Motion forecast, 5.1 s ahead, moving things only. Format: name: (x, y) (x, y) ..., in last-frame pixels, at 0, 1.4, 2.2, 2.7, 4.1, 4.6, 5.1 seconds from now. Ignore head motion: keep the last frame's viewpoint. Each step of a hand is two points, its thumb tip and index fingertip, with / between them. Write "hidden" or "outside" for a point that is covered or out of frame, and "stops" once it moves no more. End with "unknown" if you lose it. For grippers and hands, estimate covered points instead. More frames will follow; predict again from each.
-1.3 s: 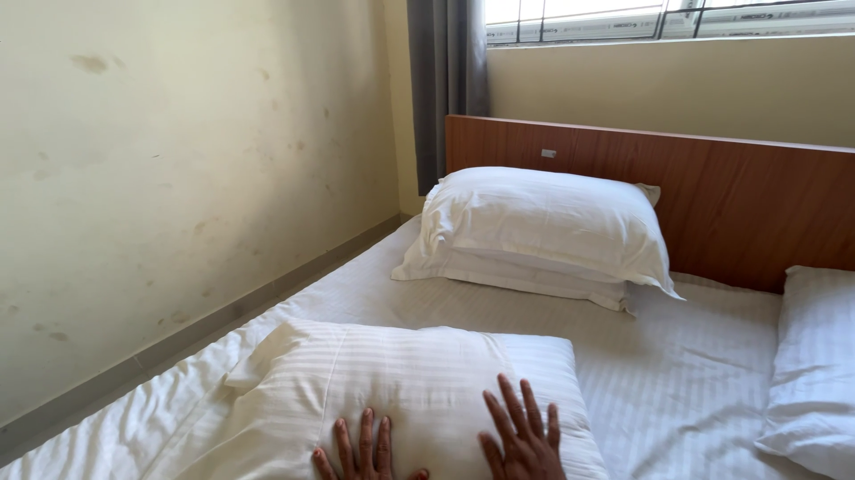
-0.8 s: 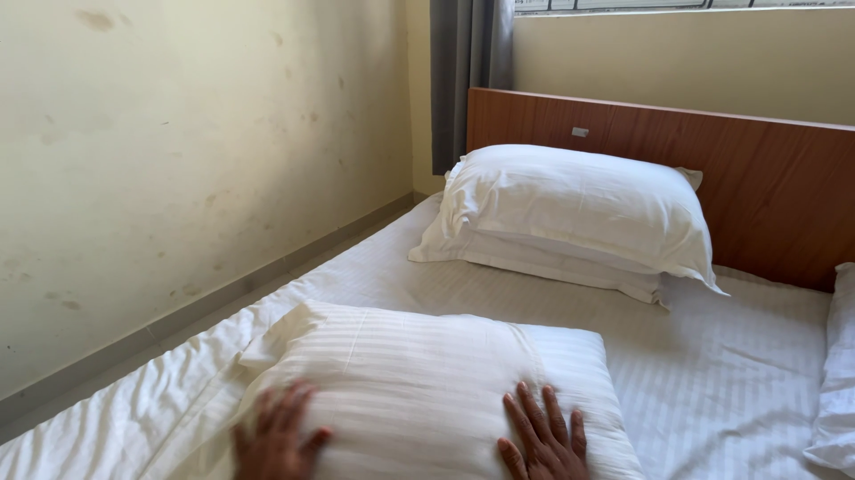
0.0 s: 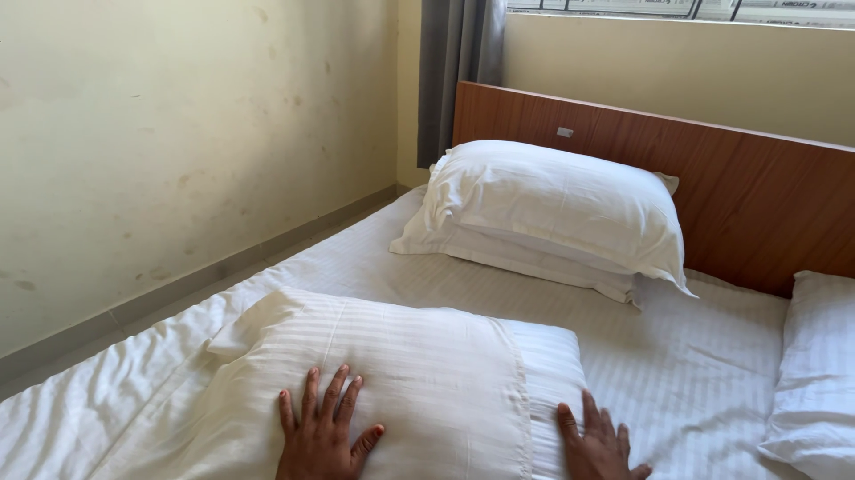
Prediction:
white striped pillow: (550, 393) (552, 396) (553, 400) (552, 369) hidden (530, 401) (528, 410)
cream striped pillowcase: (367, 393) (374, 389) (382, 378) (383, 360) hidden (335, 393) (335, 406)
left hand: (380, 427)/(353, 378) (306, 375)/(280, 362) (293, 341)/(251, 363) (277, 322)/(266, 354) unknown
right hand: (554, 407)/(583, 391) (572, 395)/(599, 394) (567, 396)/(582, 400) (574, 383)/(592, 357) unknown

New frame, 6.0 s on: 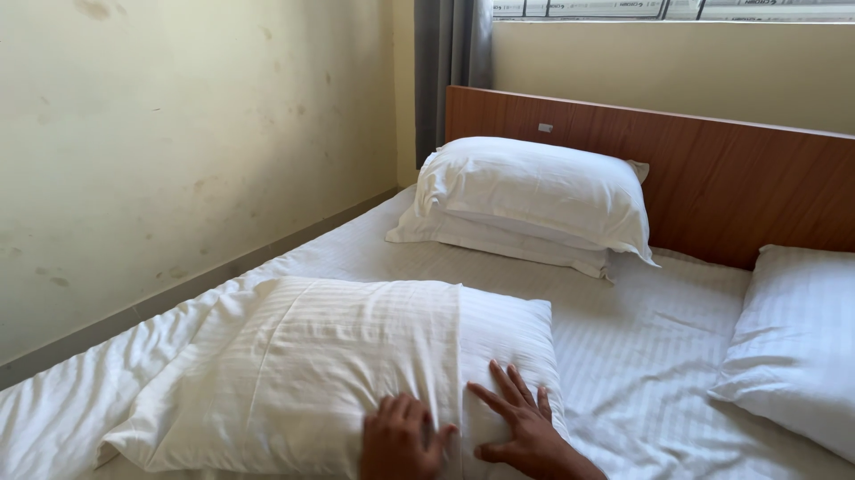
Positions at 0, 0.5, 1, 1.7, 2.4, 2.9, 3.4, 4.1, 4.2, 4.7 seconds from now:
white striped pillow: (508, 360) (518, 355) (525, 356) (519, 349) (527, 340) (530, 337) (526, 334) (534, 340) (531, 335) (528, 335)
cream striped pillowcase: (321, 373) (329, 376) (334, 376) (338, 377) (343, 372) (343, 367) (341, 362) (342, 349) (344, 347) (353, 351)
left hand: (449, 427)/(424, 421) (468, 430)/(452, 423) (472, 461)/(465, 462) (493, 429)/(478, 420) (494, 377)/(482, 378) (494, 358)/(482, 358) (483, 328)/(473, 325) (502, 300)/(494, 297) (503, 298)/(482, 288) (518, 334)/(492, 311)
right hand: (477, 459)/(472, 386) (476, 447)/(476, 380) (479, 444)/(480, 382) (490, 421)/(482, 382) (479, 399)/(491, 355) (486, 409)/(489, 357) (486, 411)/(486, 363) (486, 420)/(483, 372) (484, 421)/(481, 369) (494, 401)/(499, 359)

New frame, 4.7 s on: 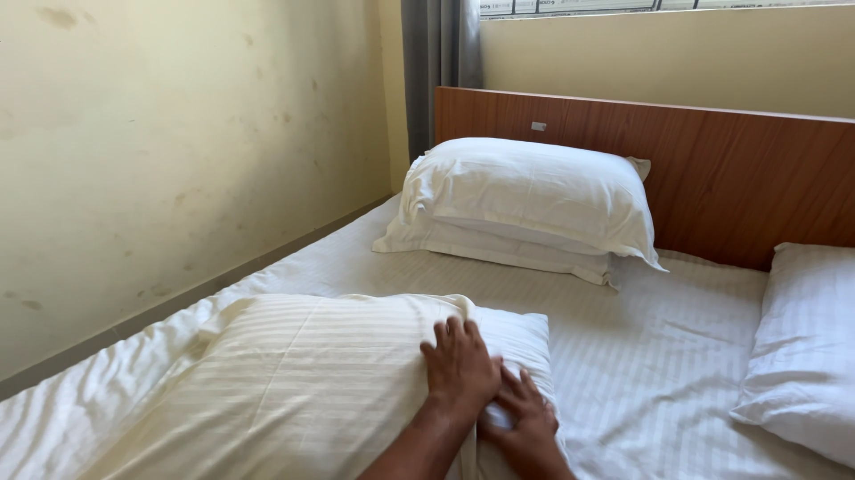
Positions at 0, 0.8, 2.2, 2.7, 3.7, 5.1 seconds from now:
white striped pillow: (514, 357) (511, 379) (513, 368) (515, 360) (506, 357) (513, 338)
cream striped pillowcase: (314, 389) (301, 410) (317, 394) (335, 379) (328, 355) (332, 374)
left hand: (500, 359)/(471, 334) (494, 442)/(469, 436) (490, 446)/(467, 439) (491, 365)/(472, 355) (491, 297)/(485, 297) (181, 376)/(166, 372)
right hand: (479, 435)/(484, 385) (501, 433)/(535, 385) (491, 398)/(541, 363) (494, 407)/(539, 350) (488, 412)/(524, 349) (486, 366)/(502, 344)

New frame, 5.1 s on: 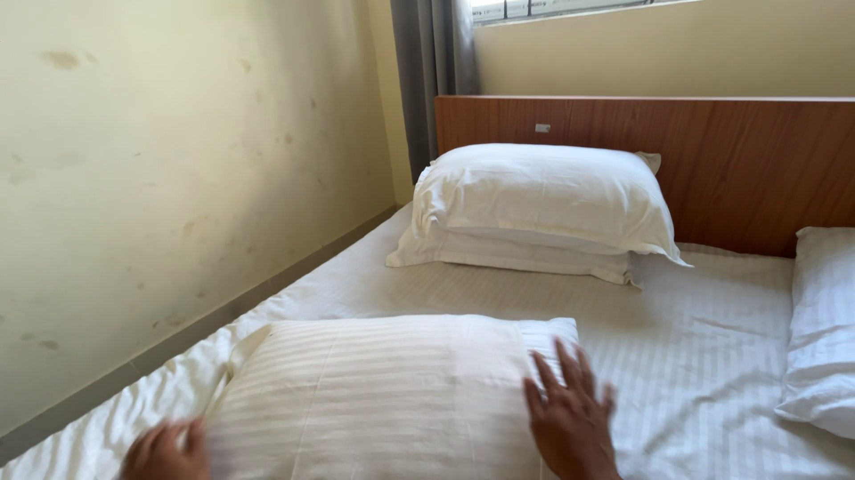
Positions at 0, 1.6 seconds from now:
white striped pillow: (550, 353) (560, 367)
right hand: (525, 384)/(538, 360) (543, 384)/(587, 383)

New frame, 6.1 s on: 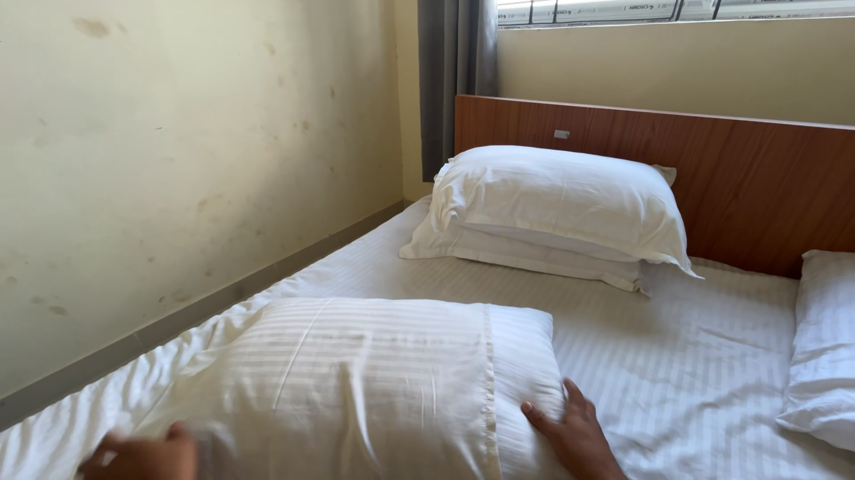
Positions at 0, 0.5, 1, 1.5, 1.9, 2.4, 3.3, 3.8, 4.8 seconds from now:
white striped pillow: (524, 376) (537, 377) (546, 371) (545, 376) (546, 365) (545, 367) (551, 364) (555, 365) (547, 378)
cream striped pillowcase: (341, 387) (347, 409) (353, 402) (344, 407) (360, 404) (354, 400) (365, 394) (360, 386) (347, 387)
right hand: (523, 406)/(556, 385) (507, 474)/(499, 405) (519, 475)/(507, 413) (532, 471)/(511, 422) (524, 449)/(519, 391) (519, 446)/(521, 384) (526, 427)/(561, 375) (531, 437)/(554, 375) (522, 442)/(542, 376)

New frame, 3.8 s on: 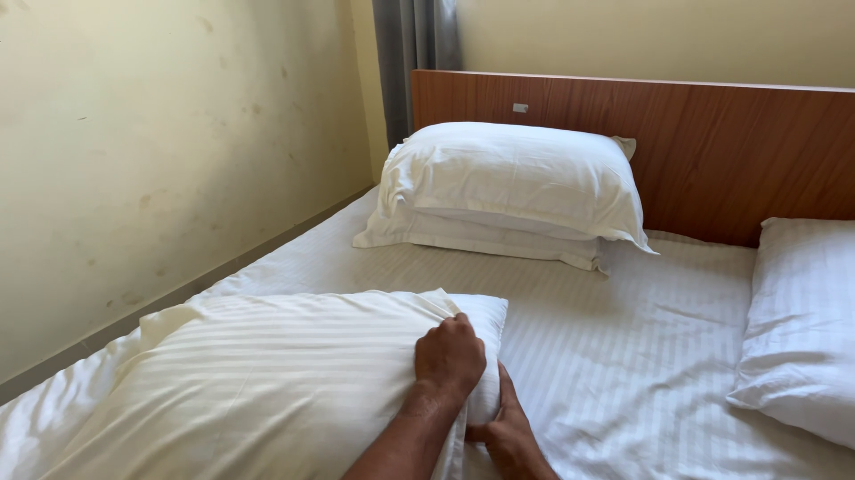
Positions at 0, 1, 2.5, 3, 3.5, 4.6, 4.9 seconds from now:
white striped pillow: (489, 349) (483, 363) (498, 358) (496, 358) (503, 356) (483, 329) (485, 339)
cream striped pillowcase: (274, 389) (270, 389) hidden hidden (309, 405) (281, 396) (298, 386)
left hand: (470, 334)/(458, 331) (477, 305)/(475, 310) unknown
right hand: (460, 428)/(491, 359) (454, 432)/(480, 361) (479, 427)/(499, 374) (482, 420)/(498, 379) (470, 415)/(509, 373) (480, 422)/(475, 339) (483, 435)/(466, 368)

